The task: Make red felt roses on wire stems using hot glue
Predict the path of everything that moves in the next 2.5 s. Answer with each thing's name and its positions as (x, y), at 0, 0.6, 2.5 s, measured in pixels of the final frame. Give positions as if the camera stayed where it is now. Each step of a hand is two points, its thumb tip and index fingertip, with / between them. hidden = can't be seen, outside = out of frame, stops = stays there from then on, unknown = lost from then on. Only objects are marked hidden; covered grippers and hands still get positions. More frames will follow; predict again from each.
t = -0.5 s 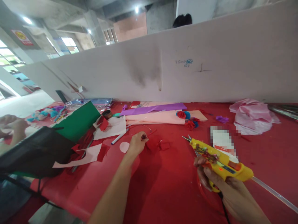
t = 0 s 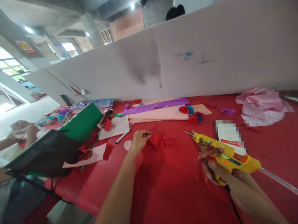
thin stem with rolled red felt tip: (152, 129) (157, 132) (172, 143)
left hand: (150, 136)/(152, 136) (152, 138)/(153, 133) (166, 153)/(167, 148)

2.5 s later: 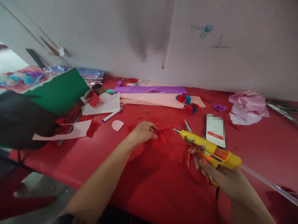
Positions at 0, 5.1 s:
thin stem with rolled red felt tip: (164, 129) (158, 118)
left hand: (156, 137)/(157, 133) (162, 129)/(158, 128)

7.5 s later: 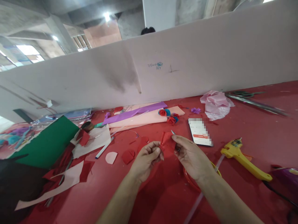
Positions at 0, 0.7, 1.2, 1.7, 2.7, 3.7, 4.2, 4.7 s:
red felt petal: (168, 139) (169, 146) (169, 143) (167, 140) (167, 141) (167, 141) (163, 141) (165, 143)
left hand: (163, 149)/(161, 147) (163, 149)/(161, 147) (162, 147)/(160, 146) (162, 147)/(161, 146) (158, 146)/(159, 143) (157, 147)/(160, 142) (157, 143)/(157, 142) (159, 145)/(160, 144)

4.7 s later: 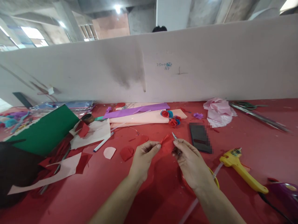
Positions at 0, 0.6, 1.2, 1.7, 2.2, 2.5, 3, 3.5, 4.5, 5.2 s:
thin stem with rolled red felt tip: (165, 140) (165, 141) (166, 141) (167, 143) (167, 142) (166, 143) stops
left hand: (161, 145)/(161, 145) (162, 149)/(159, 147) (162, 146)/(163, 149) (164, 149)/(163, 149) (164, 148)/(165, 149) (164, 150)/(164, 151) (166, 154)/(163, 155) (163, 150)/(163, 152) (165, 152)/(163, 153) (165, 152)/(165, 153)

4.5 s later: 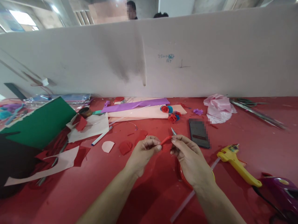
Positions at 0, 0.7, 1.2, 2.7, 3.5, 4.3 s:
thin stem with rolled red felt tip: (165, 141) (166, 140) (167, 143) (167, 147) stops
red felt petal: (167, 141) (168, 140) (169, 143) (168, 150) (167, 147) (169, 146)
left hand: (164, 147)/(162, 148) (164, 147)/(164, 148) (167, 150)/(163, 148) (165, 154)/(161, 157) (165, 149)/(162, 152) (167, 152)/(163, 150)

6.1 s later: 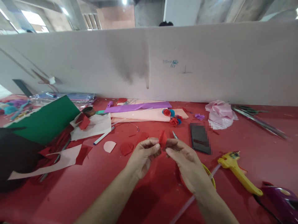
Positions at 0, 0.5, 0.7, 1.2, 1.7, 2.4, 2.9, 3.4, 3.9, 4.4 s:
left hand: (162, 146)/(159, 145) (163, 147)/(159, 144) (163, 146)/(159, 143) (163, 147)/(163, 146) (162, 151)/(164, 149) (163, 151)/(165, 153) (162, 150)/(163, 153) (156, 141)/(159, 140) (150, 136)/(151, 141) (155, 142)/(157, 137)
right hand: (167, 148)/(166, 143) (163, 150)/(164, 145) (163, 151)/(164, 146) (164, 150)/(164, 144) (165, 149)/(167, 145) (167, 151)/(169, 145) (166, 151)/(165, 150) (165, 145)/(164, 149) (161, 148)/(159, 152) (161, 148)/(160, 154)

